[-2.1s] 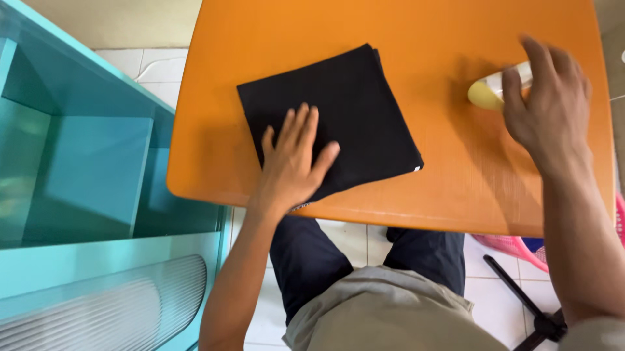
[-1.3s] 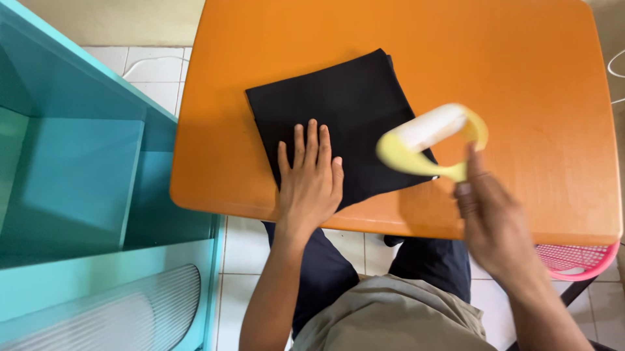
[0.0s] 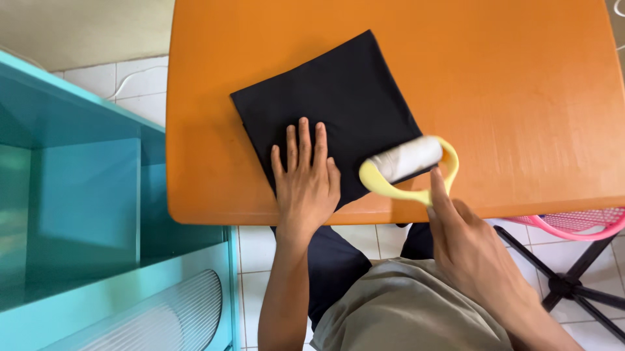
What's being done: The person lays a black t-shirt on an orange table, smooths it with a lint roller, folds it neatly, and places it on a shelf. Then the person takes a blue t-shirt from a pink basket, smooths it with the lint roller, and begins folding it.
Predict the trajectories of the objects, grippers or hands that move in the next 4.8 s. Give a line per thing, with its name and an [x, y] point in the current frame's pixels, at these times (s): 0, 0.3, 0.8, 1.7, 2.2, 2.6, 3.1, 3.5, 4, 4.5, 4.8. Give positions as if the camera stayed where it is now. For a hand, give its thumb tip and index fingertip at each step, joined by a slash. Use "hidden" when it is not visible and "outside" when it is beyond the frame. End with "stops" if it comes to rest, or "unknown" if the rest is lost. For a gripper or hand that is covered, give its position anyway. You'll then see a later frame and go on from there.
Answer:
black t-shirt: [330, 119] [331, 115] [333, 134] [347, 120] [359, 133] [360, 123] [361, 122] [344, 124] [359, 133] [378, 134] [365, 153]
yellow lint roller: [410, 175] [409, 164] [354, 55] [457, 207] [486, 190] [378, 153] [295, 90] [381, 92] [331, 60] [403, 22] [388, 123]
left hand: [330, 160]/[319, 124] [331, 160]/[320, 124] [337, 162]/[322, 129] [333, 158]/[325, 119] [341, 135]/[345, 101] [419, 227]/[387, 179] [420, 232]/[388, 176] [412, 184]/[380, 143] [421, 199]/[384, 148] [365, 218]/[379, 165] [380, 212]/[372, 165]
right hand: [429, 218]/[437, 166] [431, 204]/[435, 153] [365, 84]/[372, 45] [492, 249]/[494, 203] [508, 231]/[523, 184] [416, 173]/[412, 125] [312, 106]/[304, 70] [416, 103]/[418, 58] [351, 75]/[360, 34] [447, 40]/outside [423, 150]/[413, 108]

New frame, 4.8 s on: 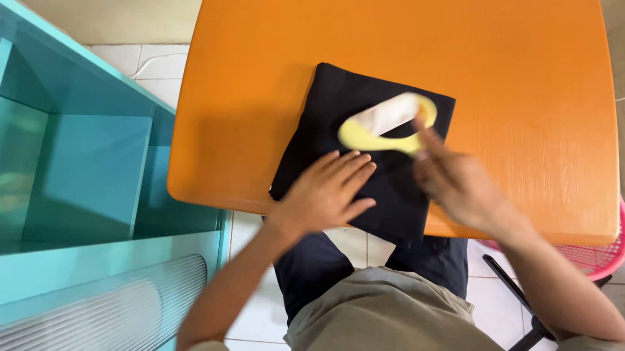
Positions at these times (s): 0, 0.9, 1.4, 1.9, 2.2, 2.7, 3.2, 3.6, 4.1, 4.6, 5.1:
black t-shirt: [366, 154] [374, 157] [380, 174] [408, 100] [374, 93] [362, 102] [355, 101] [370, 106] [365, 98] [367, 103] [376, 118]
yellow lint roller: [391, 127] [402, 117] [518, 100] [519, 141] [512, 104] [506, 104] [397, 74] [398, 30] [436, 140] [353, 130] [322, 43]
left hand: [372, 210]/[372, 166] [386, 251]/[397, 188] [373, 230]/[387, 221] [330, 99]/[336, 84] [299, 49]/[311, 50] [329, 119]/[314, 87] [366, 161]/[346, 121] [362, 150]/[352, 122] [355, 134]/[349, 101] [319, 152]/[295, 125] [308, 146]/[293, 121]
right hand: [420, 155]/[416, 116] [433, 144]/[441, 99] [507, 136]/[582, 98] [500, 136]/[542, 103] [508, 133]/[558, 99] [501, 132]/[552, 97] [407, 94]/[412, 67] [408, 50]/[414, 23] [458, 180]/[457, 140] [377, 166]/[374, 124] [339, 63]/[342, 36]

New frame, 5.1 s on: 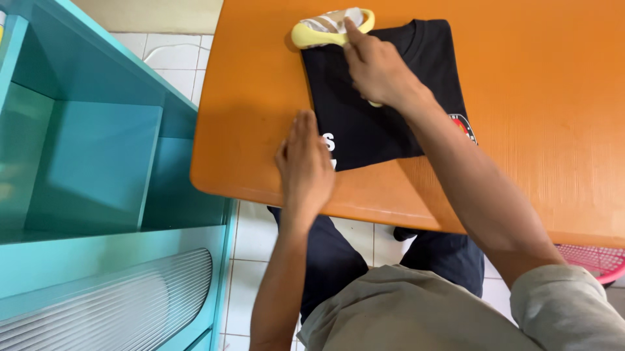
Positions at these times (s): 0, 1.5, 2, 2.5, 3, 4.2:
black t-shirt: [386, 107] [367, 89] [369, 93] [377, 93] [361, 109] [221, 170]
yellow lint roller: [332, 31] [498, 63] [519, 67] stops
left hand: [319, 137]/[302, 111] [306, 62]/[279, 48] [309, 64]/[284, 32] [321, 64]/[314, 43] [290, 63]/[307, 68] [232, 212]/[211, 171]
right hand: [349, 51]/[351, 23] [506, 96]/[557, 38] [551, 88]/[568, 65] [433, 123]/[455, 122] [434, 115]/[443, 110] [314, 107]/[303, 77]

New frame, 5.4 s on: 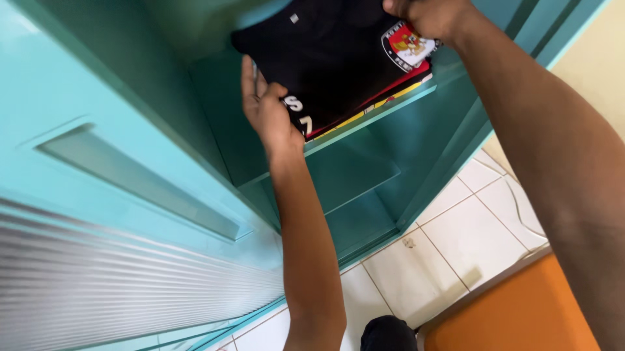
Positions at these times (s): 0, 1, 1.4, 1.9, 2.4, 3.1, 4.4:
black t-shirt: [337, 59] [395, 39] [395, 39] hidden hidden hidden hidden
left hand: [284, 92]/[249, 57] [432, 172]/[434, 144] [577, 240]/[609, 216] outside outside outside unknown
right hand: [390, 6]/[396, 13] [469, 136]/[460, 120] [601, 244]/[608, 209] outside outside outside outside

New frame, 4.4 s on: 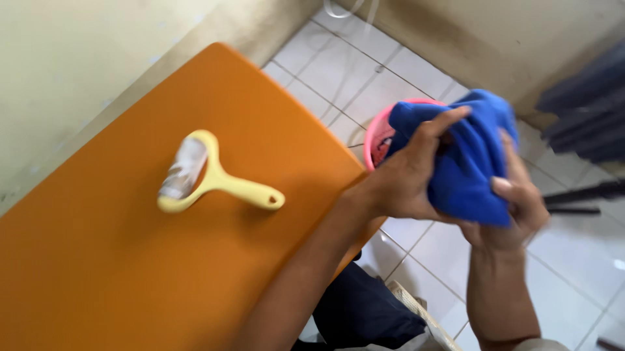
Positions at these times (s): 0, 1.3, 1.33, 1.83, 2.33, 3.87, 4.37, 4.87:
yellow lint roller: [203, 177] [458, 110] [459, 110] outside [551, 233] hidden hidden hidden
blue t-shirt: [467, 156] [417, 183] [417, 183] [370, 191] [381, 192] [404, 133] [386, 107] [285, 53]
left hand: [469, 225]/[467, 118] [277, 93]/[289, 79] [279, 94]/[288, 79] [216, 109]/[211, 105] [257, 285]/[248, 226] unknown
right hand: [503, 181]/[485, 133] [458, 131]/[480, 93] [462, 131]/[481, 93] outside [581, 197]/[581, 190] [546, 101]/[549, 88] [537, 79]/[539, 65] [539, 124]/[542, 107]

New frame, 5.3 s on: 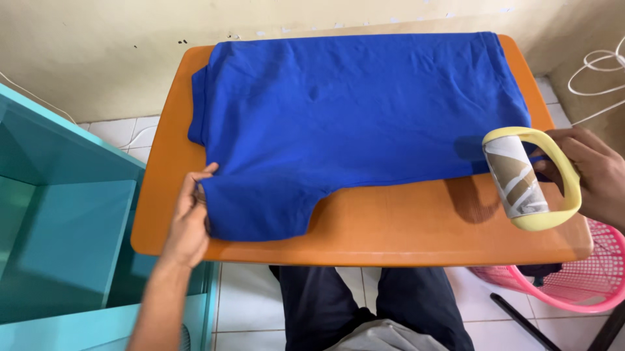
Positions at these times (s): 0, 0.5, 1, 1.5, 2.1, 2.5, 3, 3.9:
yellow lint roller: [535, 178] [548, 244] [564, 292] [604, 233] [583, 227] [598, 254] [621, 133] [451, 36]
blue t-shirt: [356, 117] [367, 144] [368, 164] [374, 156] [377, 153] [375, 151] [370, 164] [355, 173]
left hand: [205, 185]/[216, 179] [219, 262]/[211, 245] [261, 323]/[238, 289] [211, 299]/[208, 276] [273, 71]/[257, 49] [264, 65]/[246, 45] [257, 73]/[242, 58] [260, 70]/[235, 50]
right hand: [536, 169]/[538, 151] [554, 241]/[558, 213] [561, 268]/[558, 251] [604, 246]/[604, 242] [587, 241]/[586, 252] [579, 272]/[575, 273] [586, 141]/[596, 145] [462, 48]/[484, 37]

